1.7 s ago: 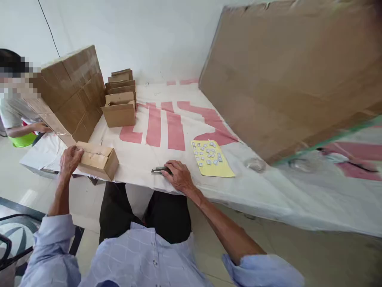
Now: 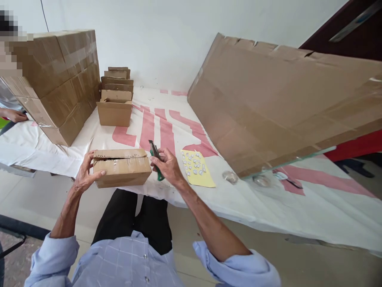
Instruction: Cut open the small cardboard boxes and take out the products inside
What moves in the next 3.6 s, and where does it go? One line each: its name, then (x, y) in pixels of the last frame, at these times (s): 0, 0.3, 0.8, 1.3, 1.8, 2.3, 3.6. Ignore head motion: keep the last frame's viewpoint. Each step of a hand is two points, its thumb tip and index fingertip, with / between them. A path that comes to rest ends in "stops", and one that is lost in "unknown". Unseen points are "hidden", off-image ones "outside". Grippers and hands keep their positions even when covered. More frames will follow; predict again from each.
small cardboard box: (122, 167) (123, 167) (123, 168) (120, 156) (121, 158) (123, 160) (126, 160)
green utility knife: (156, 160) (143, 157) (132, 152) (163, 141) (137, 148) (161, 154) hidden
left hand: (105, 171)/(100, 156) (108, 173)/(102, 156) (110, 175)/(103, 156) (109, 166)/(102, 150) (108, 168)/(101, 150) (110, 170)/(102, 151) (113, 167)/(107, 149)
right hand: (148, 156)/(153, 156) (143, 159)/(139, 160) (130, 153)/(138, 156) (155, 138)/(169, 145) (132, 149)/(137, 151) (161, 156)/(160, 156) (144, 150)/(141, 155)

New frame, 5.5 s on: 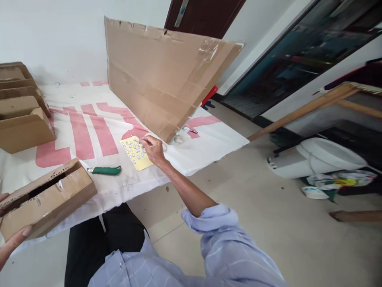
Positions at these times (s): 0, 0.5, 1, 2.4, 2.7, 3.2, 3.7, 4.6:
right hand: (139, 141)/(139, 143) (163, 139)/(161, 143) (161, 150)/(159, 152) (67, 186)/(68, 194) (68, 186)/(67, 196) (72, 190)/(71, 197) (76, 191)/(74, 201) (77, 187)/(72, 194)

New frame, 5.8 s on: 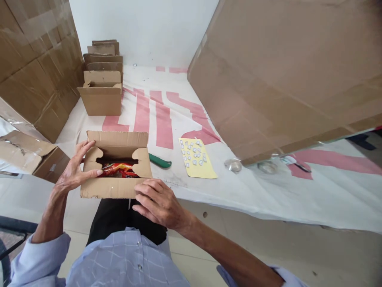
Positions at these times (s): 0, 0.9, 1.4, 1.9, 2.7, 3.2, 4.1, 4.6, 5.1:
small cardboard box: (116, 166) (119, 165) (122, 157) (118, 158) (118, 158) (118, 158) (118, 158) (123, 153) (121, 149)
red snack packet: (119, 169) (118, 169) (121, 140) (119, 122) (100, 109) (103, 110) (107, 26) (100, 106) (101, 112)
left hand: (102, 170)/(95, 142) (108, 176)/(94, 140) (107, 159)/(92, 129) (93, 125)/(91, 112) (85, 119)/(80, 116) (88, 119)/(83, 117) (81, 62)/(53, 48) (98, 113)/(86, 111) (97, 117)/(89, 116)
right hand: (133, 202)/(135, 205) (124, 163)/(127, 168) (134, 125)/(143, 130) (136, 93)/(135, 113) (123, 107)/(125, 112) (122, 106)/(124, 113) (136, 67)/(129, 64) (133, 146)/(130, 136) (134, 134)/(138, 141)

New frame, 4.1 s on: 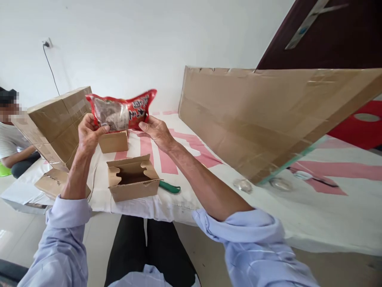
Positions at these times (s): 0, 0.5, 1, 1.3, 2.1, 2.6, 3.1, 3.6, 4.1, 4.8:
small cardboard box: (133, 179) (135, 177) (133, 173) (131, 172) (123, 160) (134, 162) (126, 167) (131, 177) (133, 179) (133, 179)
red snack packet: (121, 112) (116, 144) (117, 148) stops
small white label sticker: hidden hidden hidden hidden hidden (121, 163) (123, 164) (137, 175) (140, 177) (140, 177)
left hand: (109, 127)/(96, 121) (115, 150)/(106, 148) (113, 153)/(108, 152) (109, 150)/(102, 149) (127, 183)/(126, 183) (154, 194)/(154, 190) (126, 188)/(104, 162) (132, 193)/(119, 168) (133, 195)/(122, 168) (134, 195)/(123, 169)
right hand: (136, 125)/(133, 122) (143, 172)/(140, 165) (143, 163)/(148, 168) (141, 160)/(144, 164) (136, 154)/(140, 159) unknown

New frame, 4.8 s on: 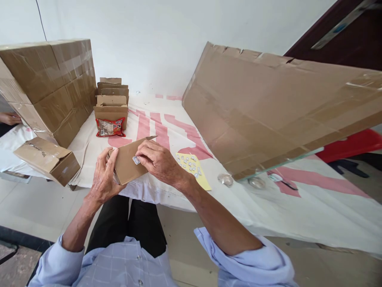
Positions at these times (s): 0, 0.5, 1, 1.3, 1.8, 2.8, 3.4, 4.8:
small cardboard box: (131, 161) (131, 161) (130, 160) (127, 153) (130, 145) (125, 147) (118, 148) (110, 138)
small white label sticker: (136, 159) (136, 160) (139, 159) (191, 143) (201, 167) hidden hidden hidden
left hand: (125, 176)/(118, 148) (126, 176)/(119, 148) (124, 175)/(117, 147) (122, 173)/(110, 143) (120, 169)/(110, 134) (121, 172)/(104, 138) (103, 173)/(86, 146) (115, 155)/(110, 159)
right hand: (138, 154)/(135, 161) (138, 157)/(136, 161) (143, 155)/(143, 160) (192, 143)/(194, 146) (202, 169)/(203, 170) (195, 174)/(192, 176) (143, 161)/(151, 144) (125, 157)/(127, 141)

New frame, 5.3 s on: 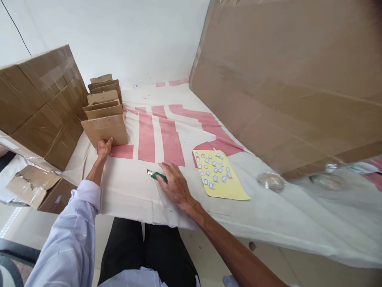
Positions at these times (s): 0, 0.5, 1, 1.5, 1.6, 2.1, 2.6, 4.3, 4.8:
small cardboard box: (102, 146) (100, 138) (96, 130) stops
green utility knife: (159, 176) (161, 178) (162, 182) (162, 182) (161, 184) (175, 201) (152, 194) (139, 187) (173, 185)
small cardboard box with handwriting: (41, 190) (41, 190) (41, 190) (72, 197) (96, 202) (107, 204) (114, 203) (119, 206) (131, 208)
right hand: (158, 174)/(154, 165) (164, 179)/(162, 175) (163, 184)/(164, 180) (163, 184)/(164, 180) (160, 182)/(161, 178) (143, 177)/(138, 175) (144, 187)/(139, 181) (145, 180)/(152, 182) (176, 181)/(176, 182)

